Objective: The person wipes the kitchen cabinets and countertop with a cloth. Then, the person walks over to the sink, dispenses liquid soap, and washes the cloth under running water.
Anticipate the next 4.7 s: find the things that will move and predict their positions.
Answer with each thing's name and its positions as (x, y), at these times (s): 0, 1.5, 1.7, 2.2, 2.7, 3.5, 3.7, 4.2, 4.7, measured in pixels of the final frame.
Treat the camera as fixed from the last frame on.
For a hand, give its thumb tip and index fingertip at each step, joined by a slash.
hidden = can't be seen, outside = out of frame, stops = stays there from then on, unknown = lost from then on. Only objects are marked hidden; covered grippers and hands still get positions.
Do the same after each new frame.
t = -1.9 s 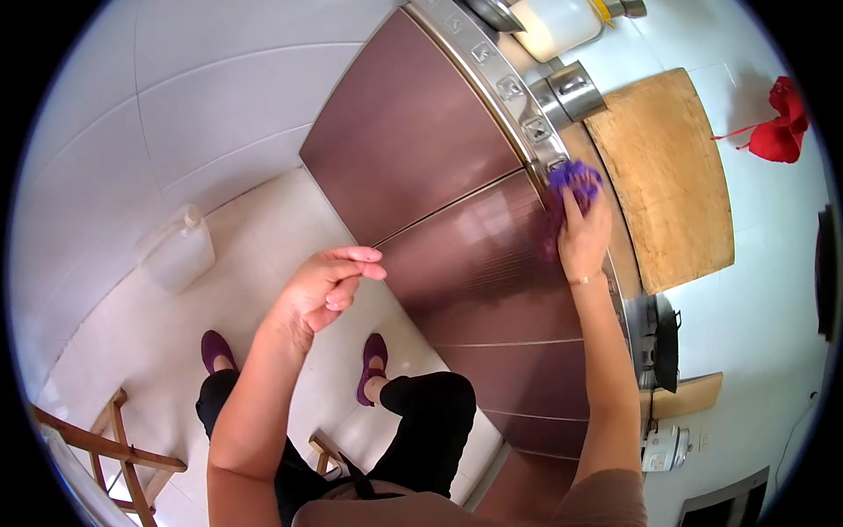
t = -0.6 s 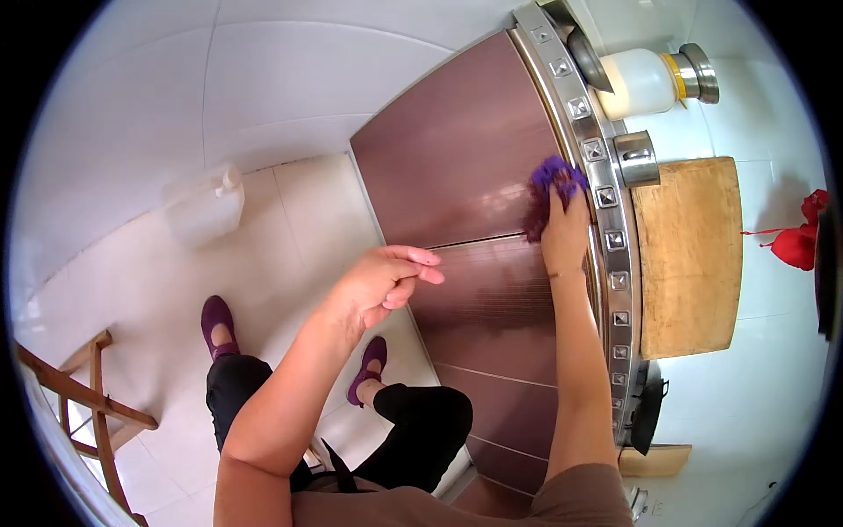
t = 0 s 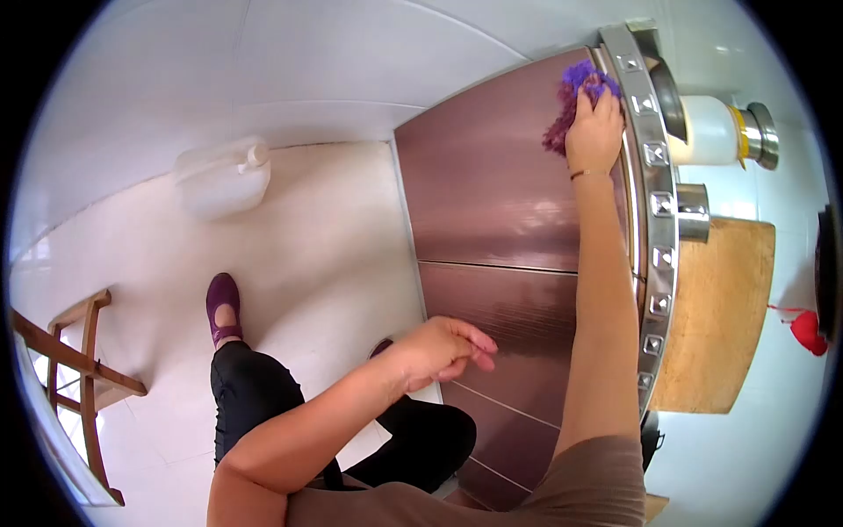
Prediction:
purple and maroon shaggy cloth: (580, 97) (447, 201) (488, 219) (495, 83) (421, 205) (442, 105) (407, 124) (392, 156) (523, 180)
left hand: (473, 350)/(489, 348) (467, 364)/(484, 364) (476, 379)/(489, 382) (449, 370)/(468, 368) (419, 366)/(446, 362) (414, 331)/(438, 326) (400, 320)/(424, 312) (405, 331)/(429, 321) (427, 373)/(446, 371)
right hand: (586, 109)/(586, 89) (444, 216)/(445, 203) (487, 235)/(487, 219) (493, 91)/(498, 85) (420, 218)/(422, 208) (433, 121)/(439, 106) (401, 140)/(404, 128) (391, 172)/(392, 159) (523, 198)/(523, 176)

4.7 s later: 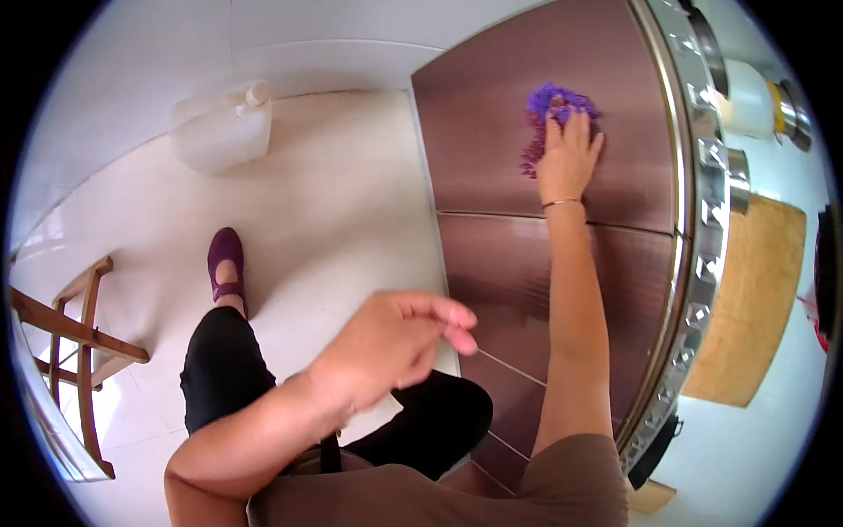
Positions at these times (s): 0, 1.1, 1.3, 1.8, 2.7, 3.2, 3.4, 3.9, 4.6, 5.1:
purple and maroon shaggy cloth: (555, 117) (643, 156) (625, 204) (445, 201) (426, 163) (417, 182) (422, 136) (479, 204) (603, 321) (653, 249)
left hand: (440, 330)/(464, 328) (451, 303)/(475, 293) (450, 356)/(474, 347) (448, 402)/(480, 401) (437, 383)/(464, 382) (423, 399)/(451, 396) (428, 393)/(458, 391) (435, 397)/(462, 393) (421, 335)/(443, 320) (441, 319)/(463, 307)
right hand: (555, 137)/(555, 114) (650, 180)/(648, 147) (628, 227)/(631, 198) (442, 219)/(443, 208) (428, 180)/(428, 168) (420, 195)/(419, 182) (424, 146)/(425, 133) (481, 218)/(482, 206) (593, 346)/(598, 327) (651, 274)/(660, 248)

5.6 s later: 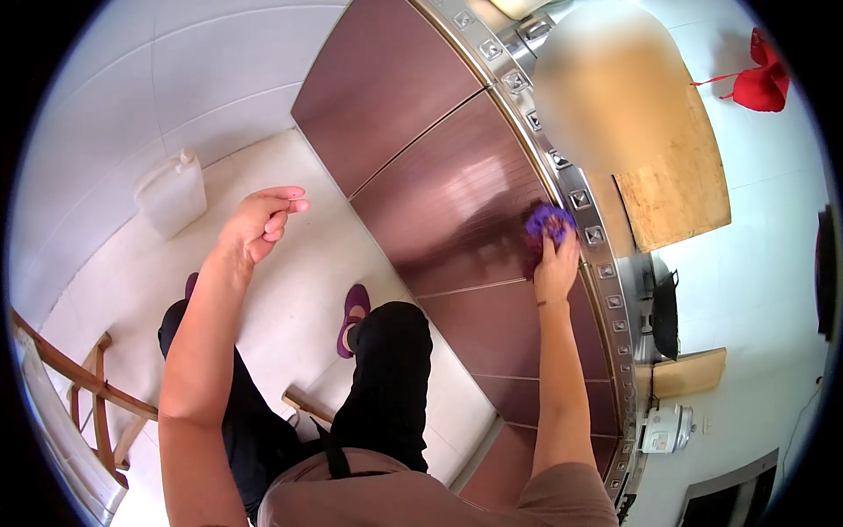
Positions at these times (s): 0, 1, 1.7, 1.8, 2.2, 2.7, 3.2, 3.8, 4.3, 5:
purple and maroon shaggy cloth: (545, 229) (388, 20) (325, 159) (322, 129) (296, 120) (360, 132) (386, 112) (327, 265) (312, 252) (344, 298)
left hand: (288, 206)/(298, 194) (348, 215)/(365, 206) (312, 198)/(332, 189) (312, 190)/(333, 182) (295, 191)/(314, 181) (332, 205)/(350, 196) (278, 175)/(293, 166) (210, 250)/(216, 239) (215, 226)/(217, 219) (216, 298)/(225, 297)
right hand: (553, 249)/(549, 230) (394, 23)/(394, 15) (329, 164)/(327, 157) (326, 135)/(325, 128) (300, 128)/(299, 120) (364, 141)/(363, 135) (391, 115)/(387, 105) (341, 258)/(327, 239) (324, 249)/(310, 231) (361, 288)/(345, 289)

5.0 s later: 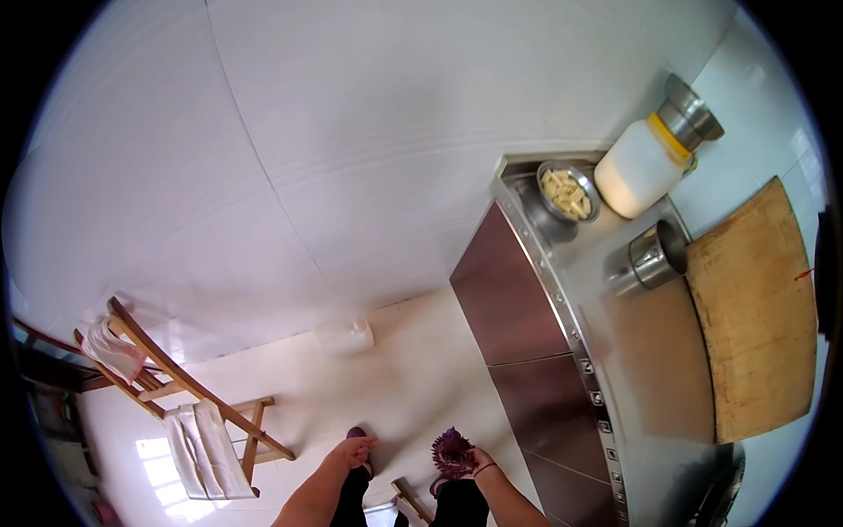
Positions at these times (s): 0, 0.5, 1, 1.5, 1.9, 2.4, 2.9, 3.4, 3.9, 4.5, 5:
purple and maroon shaggy cloth: (452, 453) (460, 460) (421, 445) (349, 385) (262, 411) (197, 464) (192, 494) (129, 507) hidden hidden hidden
left hand: (368, 439)/(374, 440) (281, 474)/(286, 459) outside/(231, 523) outside outside outside unknown
right hand: (465, 451)/(456, 447) (473, 450)/(455, 441) (434, 432)/(417, 427) (345, 369)/(337, 374) (251, 398)/(245, 407) (185, 452)/(188, 460) (176, 481)/(182, 489) (123, 504)/(128, 508) unknown

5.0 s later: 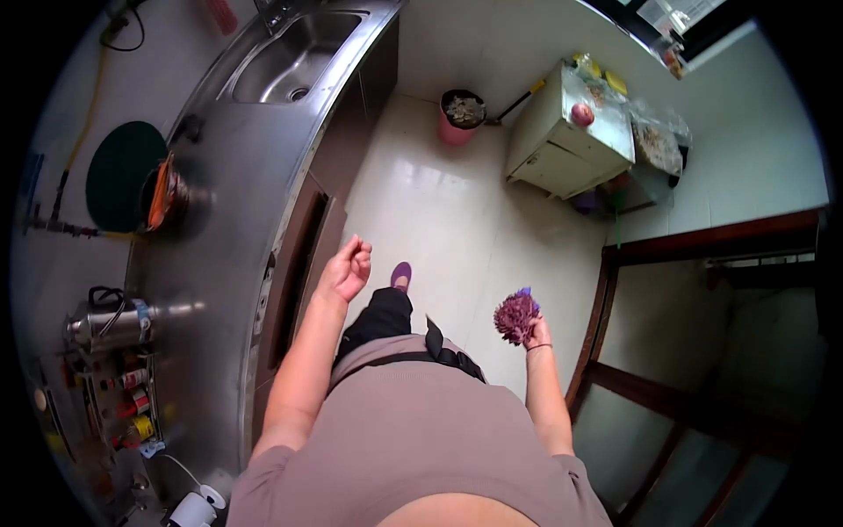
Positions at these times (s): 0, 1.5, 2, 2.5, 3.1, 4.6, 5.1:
purple and maroon shaggy cloth: (516, 316) (477, 108) (474, 102) (477, 103) (480, 101) (486, 114) (485, 86)
left hand: (354, 235)/(359, 243) (455, 34)/(471, 54) unknown
right hand: (526, 322)/(521, 298) (490, 63)/(477, 47) (487, 57)/(475, 42) (493, 54)/(479, 42) (494, 53)/(483, 44) (477, 69)/(478, 57) (485, 47)/(482, 35)

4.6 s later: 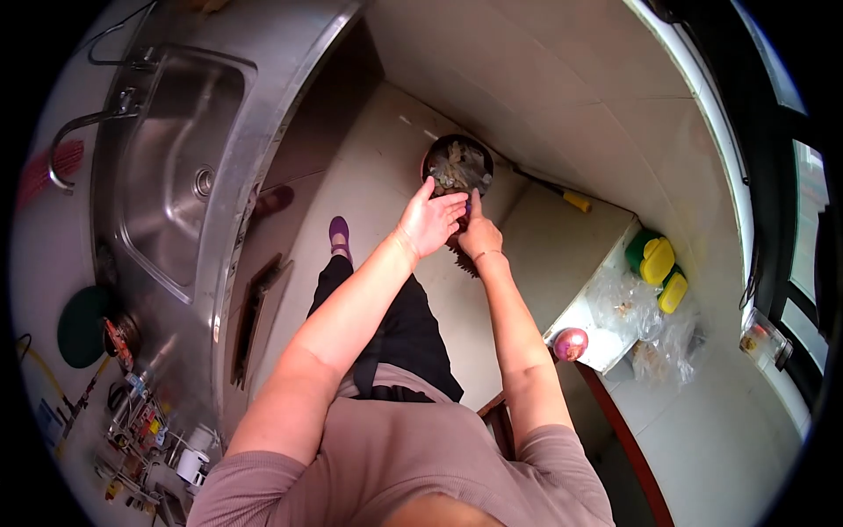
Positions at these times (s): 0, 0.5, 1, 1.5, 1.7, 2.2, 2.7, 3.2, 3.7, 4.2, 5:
purple and maroon shaggy cloth: (464, 248) (468, 239) (321, 158) (207, 163) (211, 157) (211, 157) (211, 157) hidden hidden hidden hidden
left hand: (431, 175)/(468, 197) (399, 208)/(418, 206) (181, 224)/(181, 233) (131, 237)/(135, 239) (150, 211)/(158, 207) (320, 164)/(333, 174) (420, 167)/(440, 186) (423, 164)/(442, 180) (423, 150)/(441, 156) (414, 154)/(437, 167) (417, 156)/(438, 166)
right hand: (458, 231)/(480, 188) (469, 254)/(489, 202) (237, 189)/(217, 124) (179, 180)/(175, 151) (162, 192)/(161, 187) (337, 171)/(328, 163) (446, 185)/(444, 184) (439, 175)/(439, 173) (431, 169)/(431, 167) (439, 161)/(438, 160) (442, 172)/(438, 168)

